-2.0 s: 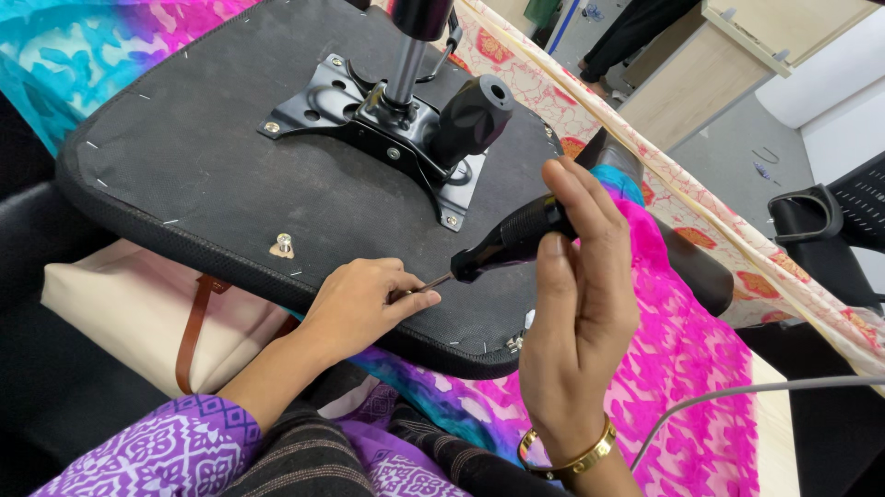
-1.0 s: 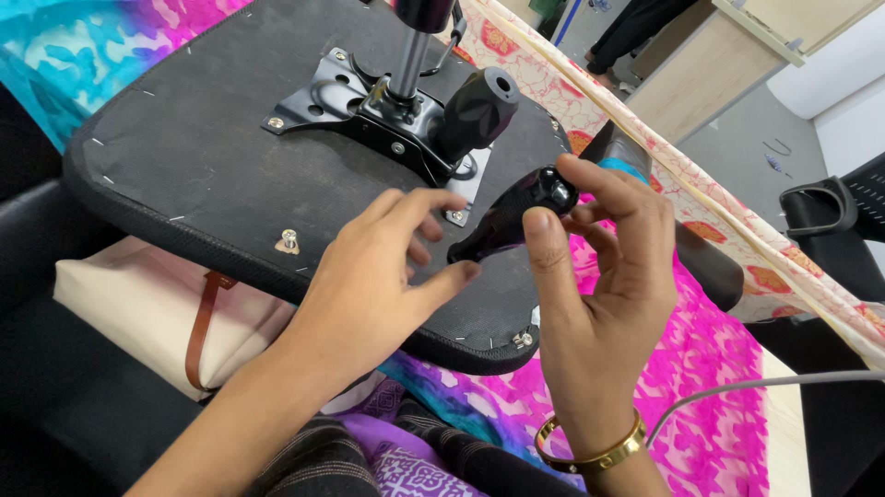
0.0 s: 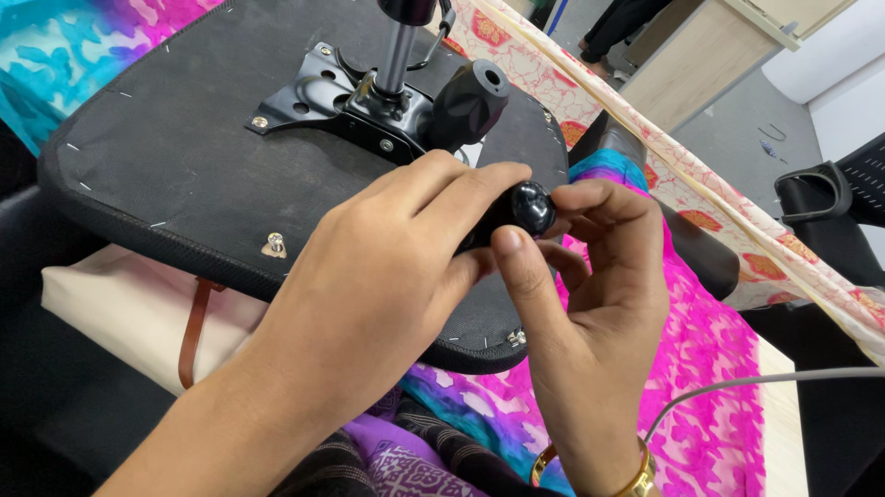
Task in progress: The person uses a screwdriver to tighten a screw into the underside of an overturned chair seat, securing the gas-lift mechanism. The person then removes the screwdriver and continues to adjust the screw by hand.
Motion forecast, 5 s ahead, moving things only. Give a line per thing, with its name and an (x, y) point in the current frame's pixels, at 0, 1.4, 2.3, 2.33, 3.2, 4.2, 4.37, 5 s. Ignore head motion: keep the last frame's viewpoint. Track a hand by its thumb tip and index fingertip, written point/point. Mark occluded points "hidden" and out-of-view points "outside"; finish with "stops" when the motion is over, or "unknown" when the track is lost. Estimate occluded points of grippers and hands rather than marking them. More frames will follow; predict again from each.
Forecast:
black-handled screwdriver: (512, 215) (505, 229) (501, 227) (499, 227) (516, 243) (497, 243) (498, 239) (487, 241)
left hand: (498, 259)/(518, 171) (486, 268)/(523, 182) (485, 263)/(519, 169) (487, 267)/(518, 172) (490, 296)/(521, 180) (484, 288)/(518, 106) (478, 288)/(526, 114) (467, 287)/(507, 108)
right hand: (504, 240)/(563, 196) (499, 258)/(556, 215) (508, 257)/(543, 193) (504, 257)/(542, 196) (495, 268)/(550, 213) (496, 279)/(510, 213) (465, 262)/(526, 203) (466, 263)/(529, 220)

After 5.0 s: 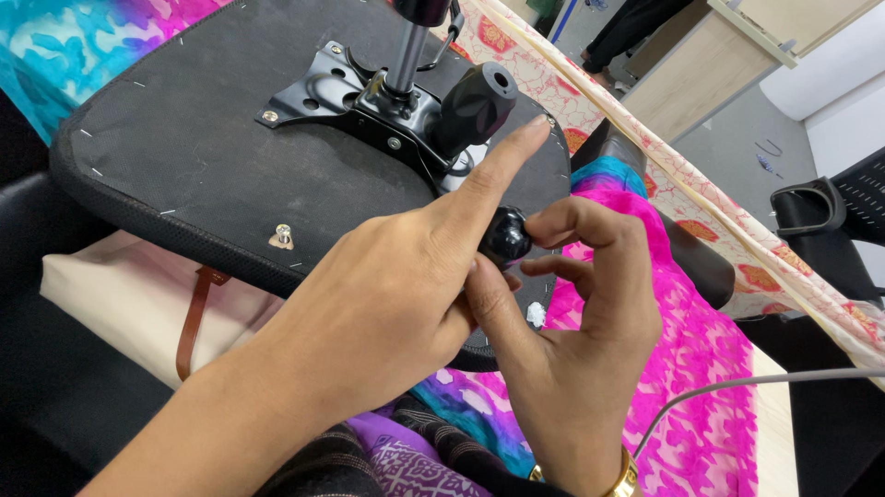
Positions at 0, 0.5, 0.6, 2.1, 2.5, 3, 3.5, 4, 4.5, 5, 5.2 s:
black-handled screwdriver: (499, 239) (512, 243) (516, 243) (521, 235) (512, 249) (490, 232) (502, 235) (527, 225) (509, 222) (508, 218) (520, 223)
left hand: (477, 283)/(523, 110) (474, 290)/(511, 112) (480, 290)/(513, 112) (512, 269)/(543, 149) (514, 295)/(557, 138) (505, 263)/(529, 123) (500, 271)/(532, 148) (497, 262)/(530, 143) (505, 263)/(543, 112) (515, 256)/(534, 113) (510, 255)/(534, 121)
right hand: (477, 260)/(540, 219) (479, 257)/(527, 208) (478, 246)/(538, 206) (553, 246)/(563, 187) (477, 265)/(536, 213) (509, 263)/(537, 199) (519, 266)/(546, 204) (507, 233)/(550, 187) (493, 231)/(555, 201) (502, 230)/(533, 180) (500, 231)/(553, 198)

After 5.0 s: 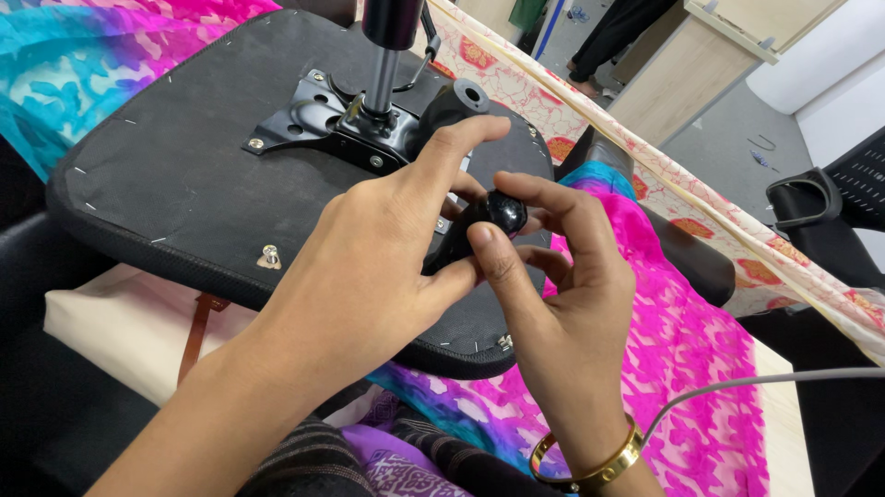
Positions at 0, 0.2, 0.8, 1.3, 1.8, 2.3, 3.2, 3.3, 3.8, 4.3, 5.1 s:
black-handled screwdriver: (481, 221) (494, 225) (487, 223) (482, 227) (479, 228) (492, 231) (477, 232) (478, 232) (482, 230) (478, 233) (484, 241)
left hand: (490, 257)/(495, 124) (486, 256)/(496, 130) (488, 258)/(496, 130) (495, 257)/(504, 137) (486, 268)/(508, 147) (487, 263)/(508, 159) (484, 266)/(495, 154) (483, 267)/(495, 154) (489, 260)/(499, 152) (479, 269)/(490, 164) (480, 286)/(490, 174)
right hand: (478, 233)/(505, 184) (477, 234)/(526, 201) (474, 238)/(509, 186) (498, 246)/(512, 183) (476, 250)/(508, 177) (469, 239)/(521, 198) (489, 255)/(503, 188) (488, 256)/(505, 198) (505, 244)/(508, 189) (498, 259)/(513, 200) (460, 255)/(504, 207)

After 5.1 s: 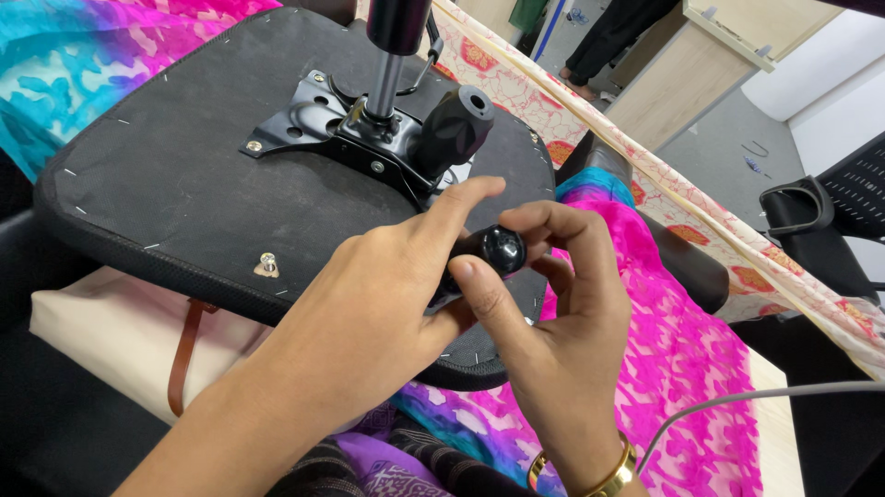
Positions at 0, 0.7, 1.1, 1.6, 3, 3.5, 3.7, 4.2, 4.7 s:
black-handled screwdriver: (485, 251) (503, 248) (485, 250) (484, 247) (474, 251) (478, 251) (470, 253) (467, 244) (473, 257)
left hand: (481, 297)/(492, 183) (487, 287)/(483, 236) (483, 293)/(479, 233) (481, 294)/(479, 234) (473, 289)/(472, 243) (464, 293)/(461, 260) (469, 292)/(467, 249) (470, 287)/(459, 260) (472, 290)/(462, 263)
right hand: (460, 265)/(506, 216) (485, 255)/(521, 206) (472, 268)/(505, 212) (474, 270)/(503, 208) (485, 274)/(520, 205) (474, 266)/(510, 205) (480, 270)/(500, 216) (480, 272)/(508, 211) (484, 278)/(500, 219)

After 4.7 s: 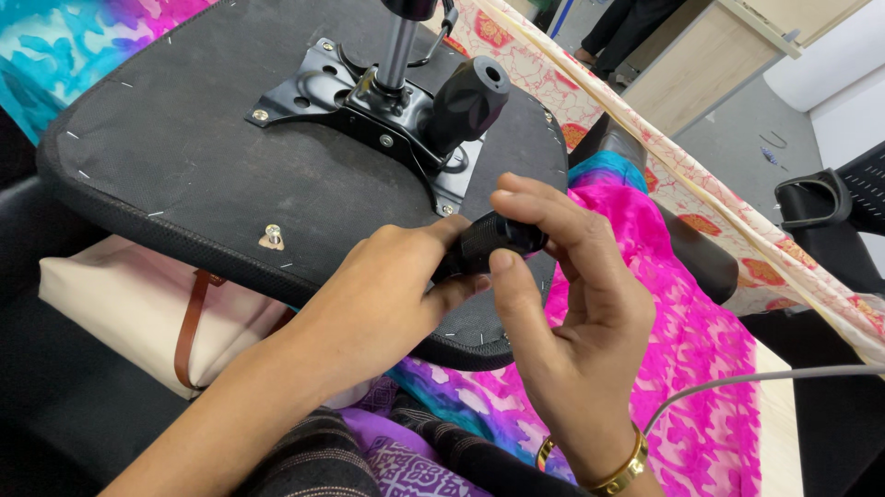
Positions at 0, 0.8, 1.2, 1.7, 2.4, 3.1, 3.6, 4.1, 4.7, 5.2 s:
black-handled screwdriver: (484, 242) (505, 236) (484, 234) (475, 232) (496, 212) (498, 191) (498, 199) (447, 212) (464, 196) (492, 197)
left hand: (482, 277)/(472, 248) (473, 278)/(468, 261) (472, 273)/(464, 252) (468, 272)/(461, 247) (523, 251)/(508, 221) (527, 237)/(527, 226) (491, 259)/(498, 250) (483, 259)/(480, 249) (511, 216)/(480, 241) (528, 237)/(483, 253)
right hand: (495, 264)/(516, 202) (479, 225)/(556, 196) (489, 251)/(523, 192) (487, 260)/(514, 198) (469, 218)/(524, 177) (494, 212)/(530, 150) (458, 197)/(534, 173) (454, 232)/(469, 169) (437, 208)/(488, 165) (457, 194)/(523, 165)

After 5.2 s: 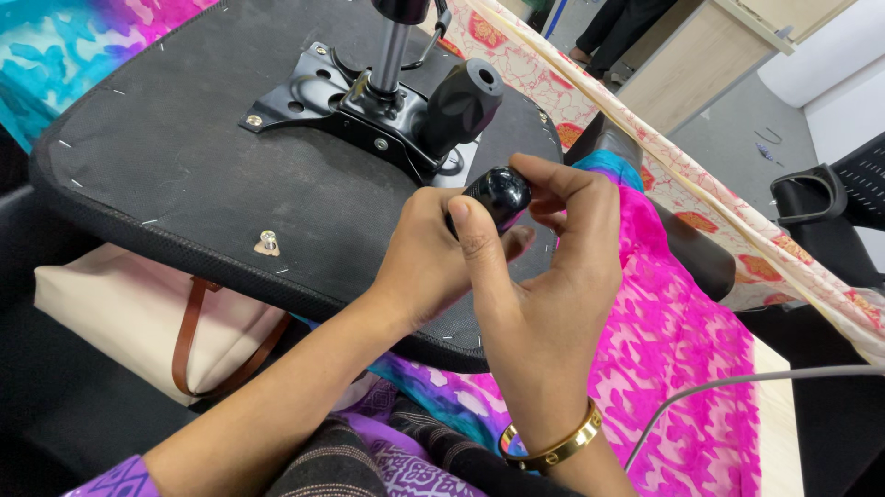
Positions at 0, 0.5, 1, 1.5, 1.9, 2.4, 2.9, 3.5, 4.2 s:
black-handled screwdriver: (491, 200) (476, 207) (495, 211) (500, 221) (496, 222) (491, 207) (492, 205) (514, 200) (479, 206)
left hand: (527, 239)/(482, 255) (517, 243)/(504, 230) (525, 237)/(512, 245) (497, 279)/(499, 263) (512, 270)/(514, 244) (502, 243)/(470, 266) (511, 242)/(463, 273) (507, 257)/(504, 265) (499, 236)/(473, 261)
right hand: (456, 199)/(521, 169) (468, 215)/(499, 174) (465, 213)/(524, 188) (453, 215)/(519, 206) (484, 232)/(512, 159) (464, 200)/(492, 161) (463, 200)/(495, 163) (485, 187)/(520, 159) (446, 206)/(469, 164)

